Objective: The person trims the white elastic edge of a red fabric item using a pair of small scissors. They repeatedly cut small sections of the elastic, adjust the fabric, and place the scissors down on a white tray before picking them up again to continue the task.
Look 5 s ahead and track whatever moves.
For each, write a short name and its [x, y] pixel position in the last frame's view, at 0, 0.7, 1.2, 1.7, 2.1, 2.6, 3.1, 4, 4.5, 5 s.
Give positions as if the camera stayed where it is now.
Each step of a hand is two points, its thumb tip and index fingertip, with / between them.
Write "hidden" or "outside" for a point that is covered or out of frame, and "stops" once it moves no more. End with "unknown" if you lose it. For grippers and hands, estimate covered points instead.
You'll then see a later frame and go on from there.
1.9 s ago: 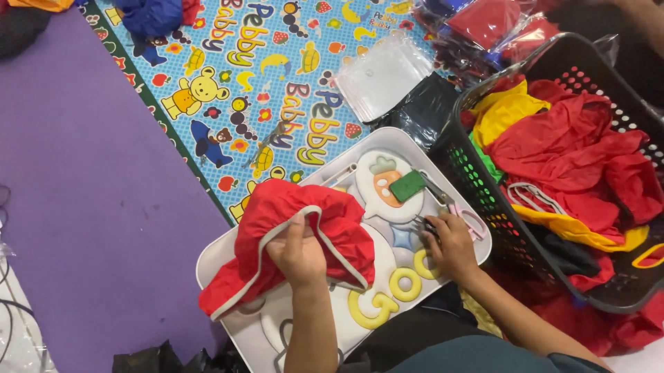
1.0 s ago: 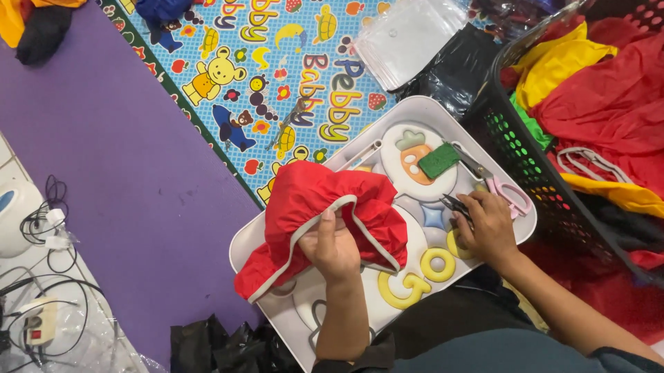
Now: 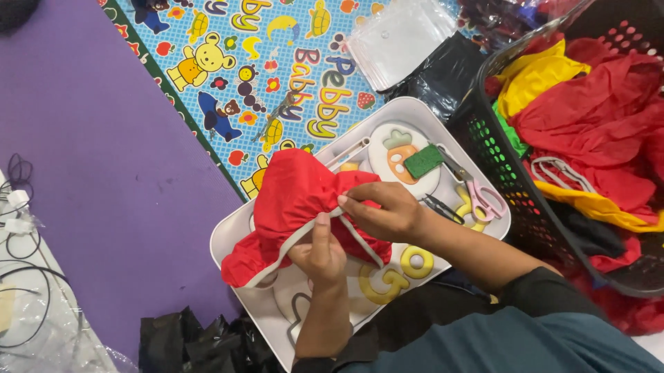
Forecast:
red fabric cover with white elastic edge: [301, 212] [297, 219] [276, 217] [261, 226] [259, 221] [264, 216] [264, 219] [268, 220] [269, 219] [264, 215]
small black thread snips: [443, 209] [443, 209] [443, 209] [443, 209] [443, 209] [434, 209] [425, 209] [374, 191] [366, 218] [366, 210]
left hand: [331, 219]/[309, 205] [327, 245]/[312, 234] [308, 225]/[270, 220] [291, 230]/[259, 223] [303, 224]/[268, 214] [296, 220]/[269, 209] [296, 223]/[265, 207] [306, 240]/[282, 232] [313, 238]/[285, 229] [313, 233]/[300, 222]
right hand: [348, 202]/[345, 204] [335, 234]/[330, 231] [314, 186]/[318, 192] [315, 188]/[315, 198] [308, 198]/[306, 194] [386, 212]/[385, 213] [420, 223]/[423, 210] [324, 203]/[325, 200] [322, 216]/[320, 208] [326, 220]/[325, 217]

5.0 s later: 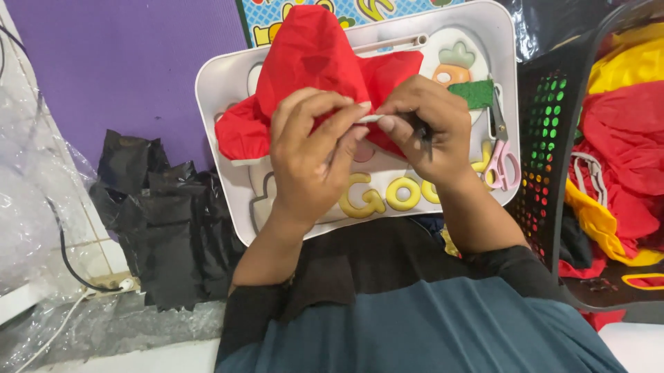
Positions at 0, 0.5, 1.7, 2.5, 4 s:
red fabric cover with white elastic edge: [311, 78] [315, 80] [321, 78] stops
small black thread snips: [422, 131] [449, 77] [401, 121] [395, 120] [406, 126]
left hand: [365, 131]/[361, 109] [366, 106]/[366, 107] [375, 120]/[382, 117] stops
right hand: [382, 121]/[383, 117] [427, 100]/[423, 58] [394, 134]/[393, 102] [391, 133]/[394, 107] [399, 140]/[402, 110]

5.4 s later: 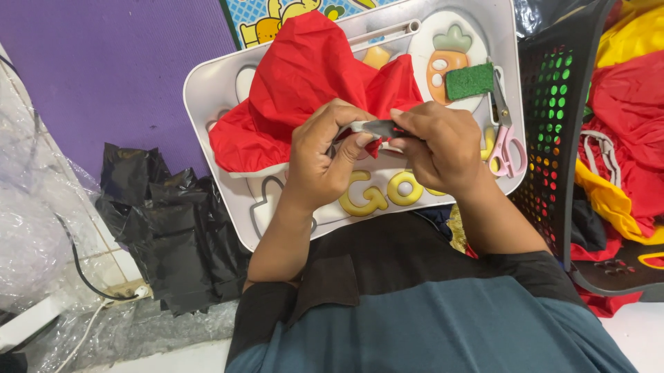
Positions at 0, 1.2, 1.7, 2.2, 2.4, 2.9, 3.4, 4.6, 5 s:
small black thread snips: [388, 128] [405, 126] [392, 129] [391, 130] [394, 127] [391, 130] [398, 134] [417, 123] [390, 131]
right hand: [392, 137]/[392, 111] [399, 138]/[397, 109] [390, 139]/[387, 113] [388, 141]/[386, 115] [395, 139]/[389, 114] [389, 140]/[387, 113] [387, 146]/[394, 112] [406, 138]/[414, 105] [392, 140]/[397, 115]

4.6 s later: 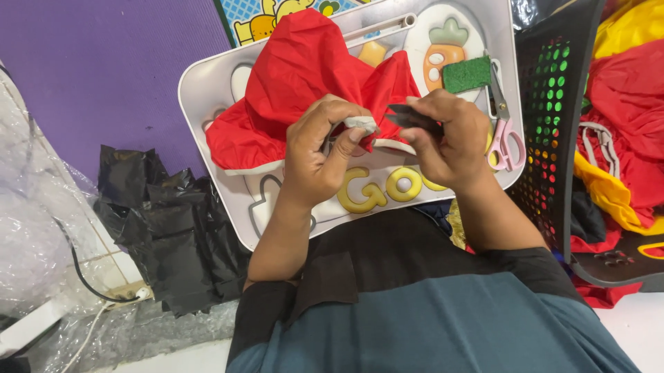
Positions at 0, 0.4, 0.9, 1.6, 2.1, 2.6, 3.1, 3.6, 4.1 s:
small black thread snips: [413, 118] [386, 127] [408, 116] [392, 122] [390, 126] [399, 127] [389, 130] [384, 129] [390, 128]
right hand: [403, 133]/[410, 100] [389, 135]/[393, 110] [400, 128]/[402, 98] [386, 133]/[388, 103] [384, 137]/[386, 111] [392, 137]/[393, 111] [383, 139]/[385, 116] stops

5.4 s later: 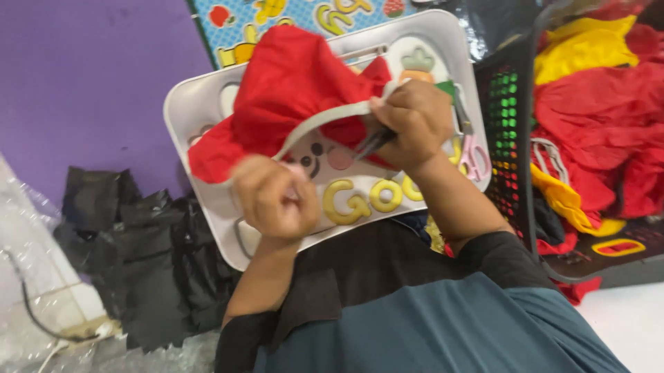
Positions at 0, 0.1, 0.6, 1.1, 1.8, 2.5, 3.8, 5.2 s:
red fabric cover with white elastic edge: [288, 98] [289, 101] [270, 104] [263, 111] [269, 108] [257, 103] [274, 103] [261, 96]
small black thread snips: [376, 142] [378, 150] [363, 155] [381, 130] [362, 137] [388, 61] [408, 159] [408, 166]
left hand: [306, 166]/[301, 163] [340, 181]/[335, 170] [319, 129]/[275, 106] [290, 149]/[261, 116] [310, 144]/[276, 123] [211, 163]/[226, 117] [301, 128]/[268, 101] [296, 116]/[305, 111]
right hand: [366, 99]/[369, 110] [366, 100]/[370, 116] [337, 118]/[348, 116] [335, 123]/[328, 97] [327, 132]/[325, 125] [350, 74]/[362, 81] [405, 169]/[415, 146] [337, 101]/[335, 86]

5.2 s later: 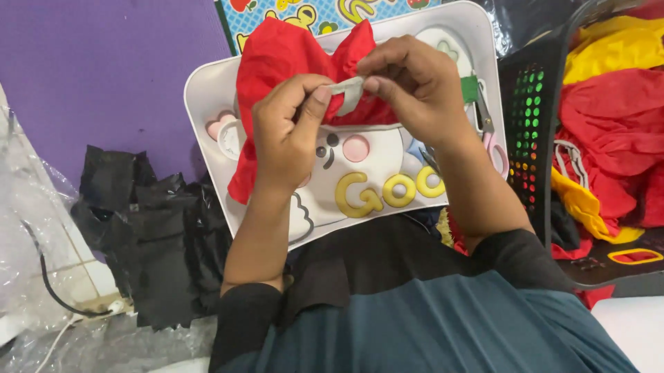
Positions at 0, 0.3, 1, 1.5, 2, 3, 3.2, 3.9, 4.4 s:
red fabric cover with white elastic edge: [294, 75] [296, 80] [300, 72] [302, 75] [312, 96] [311, 88] [310, 91] [323, 94] [314, 98]
left hand: [327, 96]/[335, 93] [318, 94]/[330, 99] [334, 95]/[340, 82] [329, 100]/[335, 93] [350, 173]/[350, 149] [290, 129]/[298, 124] [301, 134]/[306, 122] [310, 154]/[310, 133] [304, 154]/[295, 133]
right hand: [367, 86]/[367, 70] [363, 86]/[361, 69] [347, 85]/[350, 77] [345, 96]/[343, 84] [348, 97]/[343, 99] [403, 111]/[413, 69] [516, 37]/outside [343, 141]/[347, 131] outside

